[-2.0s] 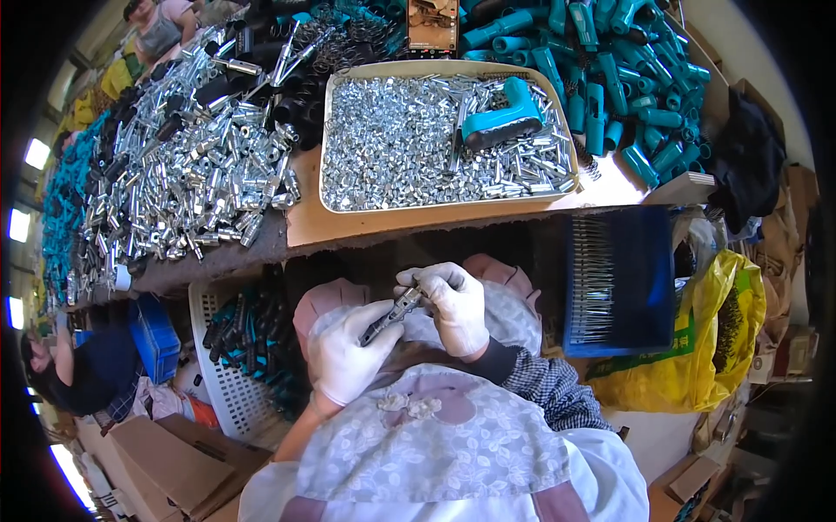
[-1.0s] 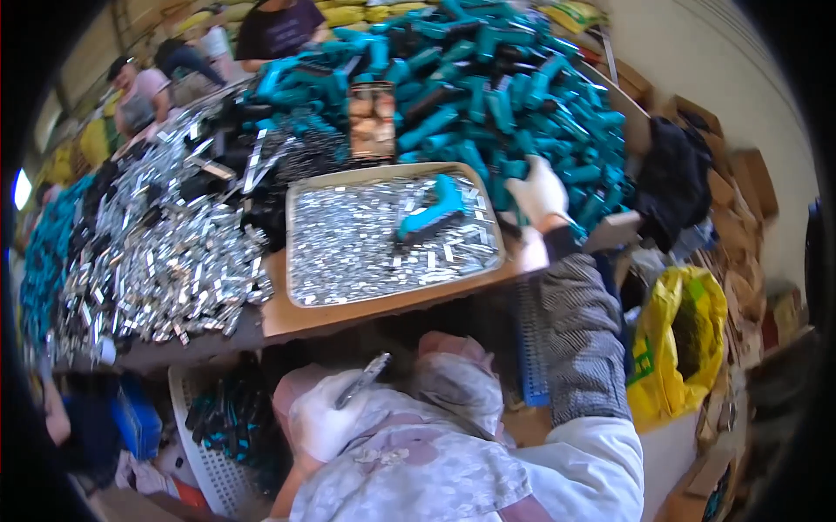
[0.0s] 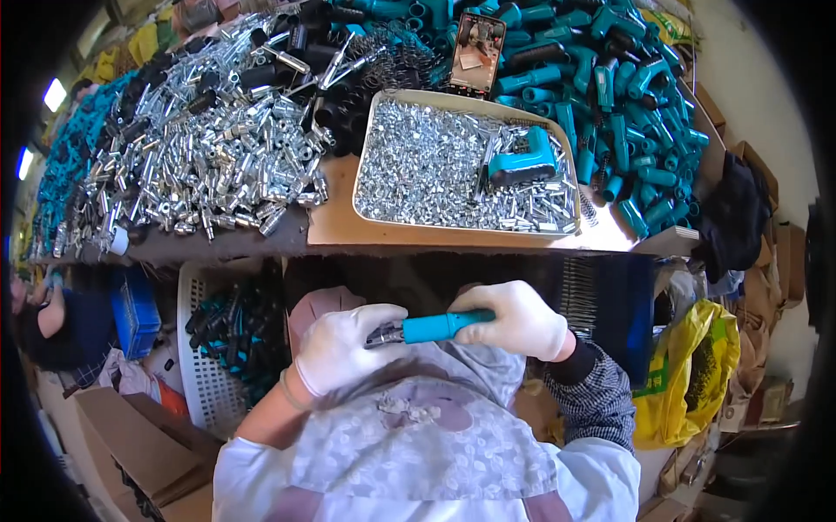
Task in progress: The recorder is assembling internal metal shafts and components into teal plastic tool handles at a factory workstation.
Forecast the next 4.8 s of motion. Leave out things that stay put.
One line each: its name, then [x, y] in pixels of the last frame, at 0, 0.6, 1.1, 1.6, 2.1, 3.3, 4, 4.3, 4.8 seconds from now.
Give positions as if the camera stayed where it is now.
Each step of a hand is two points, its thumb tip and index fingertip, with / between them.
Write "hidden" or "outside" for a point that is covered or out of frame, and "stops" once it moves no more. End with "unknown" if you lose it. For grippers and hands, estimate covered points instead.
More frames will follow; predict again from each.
teal plastic barrel housing: [444, 326] [407, 360] [423, 332] [426, 324] [408, 328] [434, 331] [415, 317] [397, 311] [374, 315]
small metal pin: hidden hidden hidden [535, 206] [423, 318] [436, 333] [417, 317] hidden hidden
left hand: [405, 350]/[398, 315] [426, 384]/[434, 340] [417, 362]/[418, 319] [418, 353]/[419, 311] [408, 351]/[406, 317] [420, 356]/[421, 320] [406, 339]/[406, 301] [385, 336]/[383, 290] [378, 332]/[371, 272]
right hand: [461, 337]/[455, 310] [423, 366]/[403, 321] [533, 204]/[542, 206] [529, 209]/[533, 206] [436, 309]/[432, 305] [451, 173]/[457, 157] [449, 165]/[448, 160] [393, 278]/[396, 266] [389, 330]/[382, 297]

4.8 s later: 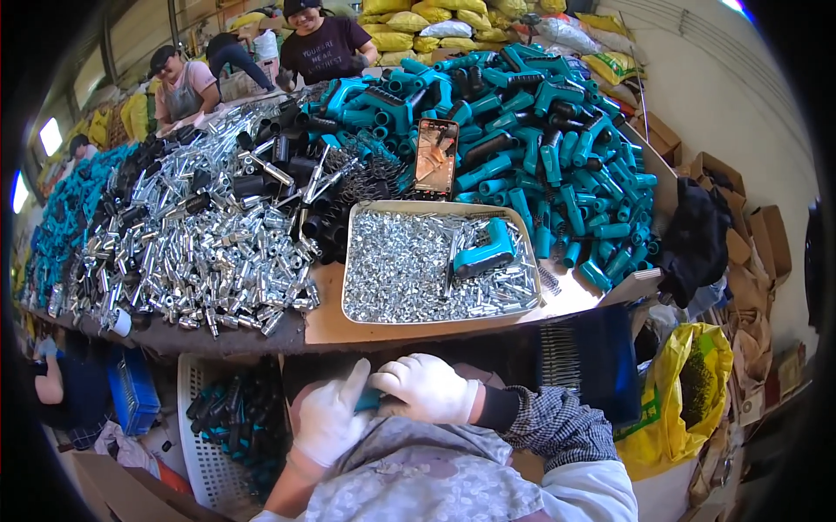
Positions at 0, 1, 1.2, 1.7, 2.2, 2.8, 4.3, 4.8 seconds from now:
metal valve shaft: hidden hidden hidden hidden hidden [355, 438] hidden [380, 448]
teal plastic barrel housing: [370, 398] [376, 404] [388, 382] [385, 379] [380, 356] [363, 379] [391, 394] [405, 398]
black grip sleeve: hidden hidden hidden hidden hidden hidden [434, 359] [467, 343]
left hand: [374, 412]/[363, 362] [391, 416]/[376, 373] [387, 408]/[375, 378] [378, 405]/[368, 382] [376, 391]/[369, 361] [346, 395]/[370, 374] [378, 410]/[391, 394] [399, 415]/[404, 401]
right hand: [384, 409]/[375, 382] [398, 412]/[382, 388] [396, 344]/[399, 334] [412, 262]/[415, 259] [385, 381]/[391, 372] [372, 376]/[373, 358] [453, 359]/[444, 345] [470, 351]/[461, 318]

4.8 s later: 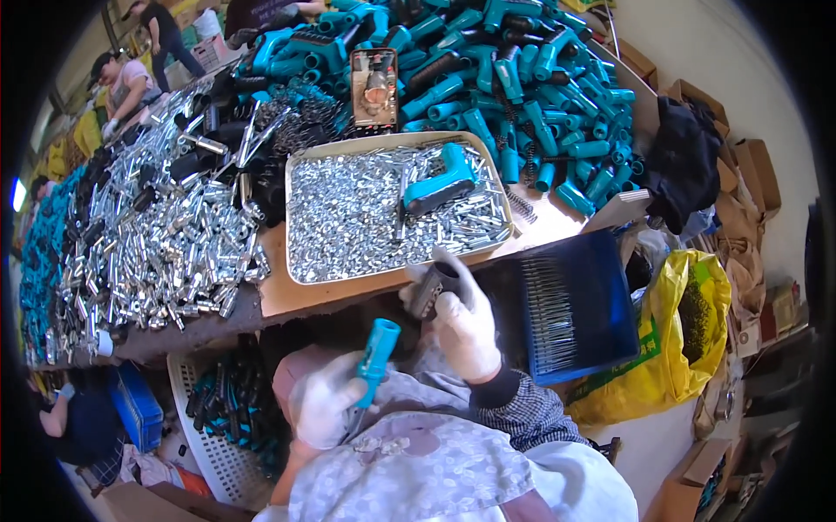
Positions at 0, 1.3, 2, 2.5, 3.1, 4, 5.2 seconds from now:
teal plastic barrel housing: [375, 360] [384, 379] [375, 364] [366, 374] [372, 376] [399, 375] [400, 378]
black grip sleeve: [431, 290] [403, 366] [393, 348] [387, 355] [393, 357] [421, 360] [422, 360]
teal pistol-grip handle: [443, 184] [443, 184] [443, 184] [443, 184] [438, 188] [439, 182] [490, 146]
metal coil spring: hidden hidden hidden hidden [422, 330] [449, 336] [453, 338]
left hand: [368, 383]/[377, 363] [416, 387]/[399, 351] [404, 371]/[389, 335] [398, 381]/[382, 331] [402, 384]/[389, 339] [426, 386]/[413, 345] [429, 385]/[418, 343]
right hand: [433, 300]/[422, 262] [466, 280]/[462, 264] [487, 243]/[485, 230] [404, 334]/[391, 317] [460, 196]/[441, 172] [453, 195]/[448, 162] [476, 165]/[489, 133]

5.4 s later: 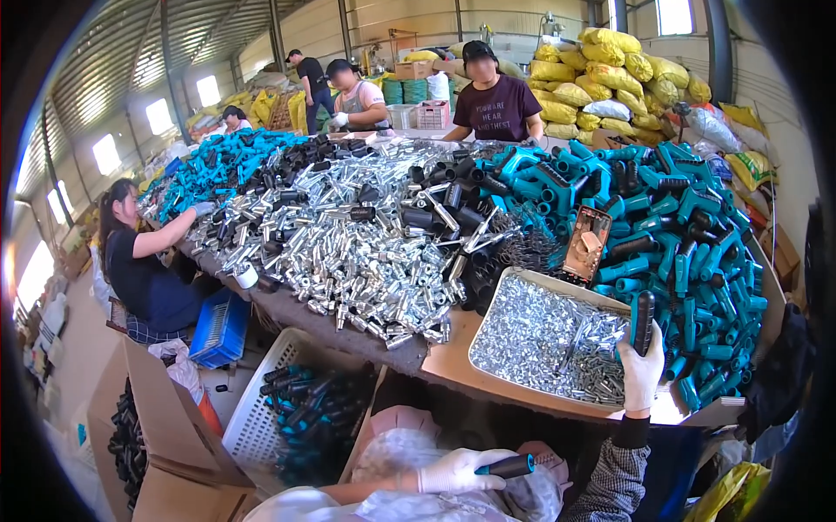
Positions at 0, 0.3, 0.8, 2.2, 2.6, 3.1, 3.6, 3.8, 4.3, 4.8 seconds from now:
right hand: [624, 343]/[643, 318] [620, 345]/[636, 325] [623, 344]/[629, 335] stops

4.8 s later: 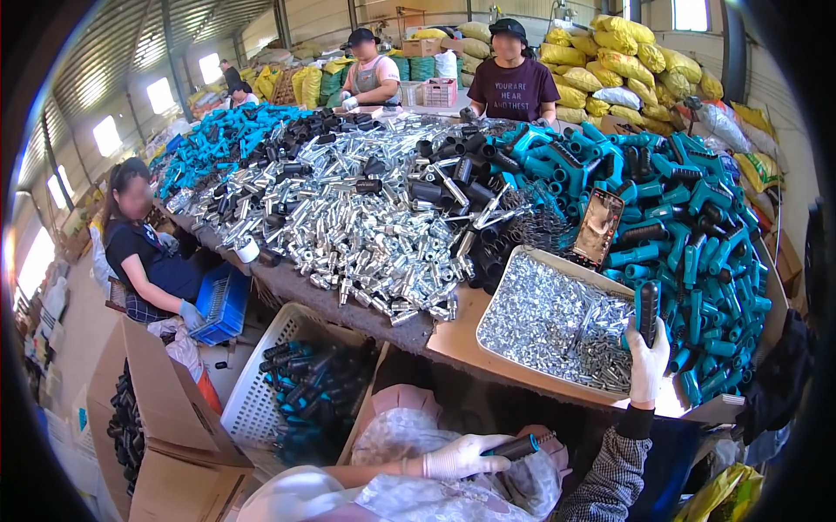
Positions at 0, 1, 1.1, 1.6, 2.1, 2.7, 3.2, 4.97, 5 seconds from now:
teal plastic barrel housing: [490, 454] [489, 452] [490, 454] [481, 447] [469, 432] [455, 436] [432, 428] [461, 411] [461, 415]
black grip sleeve: [516, 448] [514, 447] [514, 447] [505, 442] [494, 424] [482, 434] [451, 426] [438, 448] [436, 452]
teal pistol-grip handle: [647, 315] [644, 314] [646, 315] [675, 331] [597, 364] [546, 447] [499, 438] [435, 477] [435, 478]
metal coil spring: [547, 438] [543, 437] [544, 438] [538, 432] [527, 407] hidden hidden hidden hidden
left hand: [509, 464]/[520, 436] [510, 463]/[517, 443] [510, 463]/[516, 443] [504, 461]/[509, 431] [494, 446]/[496, 412] [476, 455]/[486, 418] [452, 443]/[449, 418] [435, 436]/[451, 422] [437, 455]/[455, 439]
right hand: [631, 331]/[636, 321] [631, 331]/[636, 320] [631, 331]/[636, 321] [678, 340]/[669, 321] [626, 365]/[588, 347] [564, 415]/[526, 406] [490, 436]/[481, 418] [450, 427]/[431, 444] [447, 437]/[432, 449]

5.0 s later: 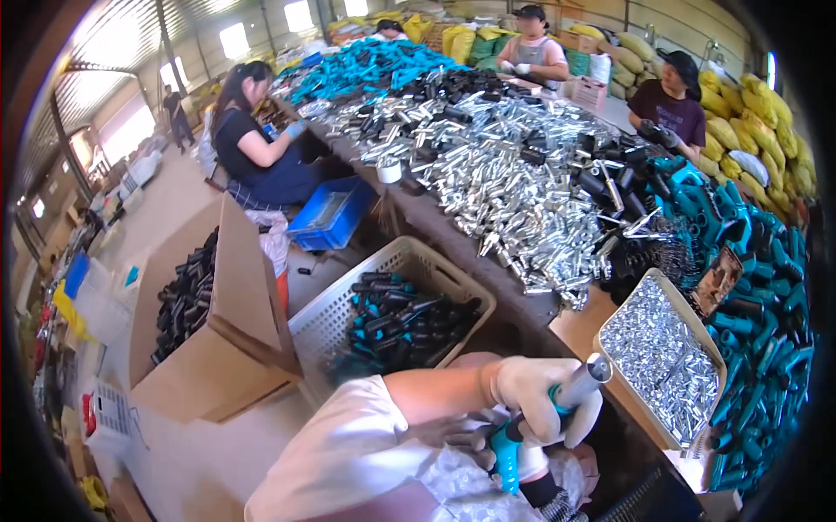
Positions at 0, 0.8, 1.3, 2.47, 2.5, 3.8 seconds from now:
metal valve shaft: [584, 380] [463, 258] [489, 273] [579, 355] [587, 361] [532, 402]
teal plastic barrel housing: [559, 401] [490, 312] [509, 317] [572, 400] [576, 402] [560, 437]
black grip sleeve: [520, 428] [517, 357] [529, 347] [561, 433] [563, 436] [577, 459]
teal pistol-grip handle: [506, 453] [569, 404] [578, 410] [551, 460] [551, 466] [614, 484]
left hand: [545, 429]/[562, 419] [484, 266]/[500, 272] [508, 272]/[505, 288] [573, 376]/[587, 352] [570, 373]/[579, 346] [524, 395]/[525, 385]
right hand: [523, 418]/[502, 424] [566, 437]/[558, 415] [555, 448]/[548, 428] [588, 421]/[525, 416] [595, 419]/[541, 412] [536, 435]/[552, 410]

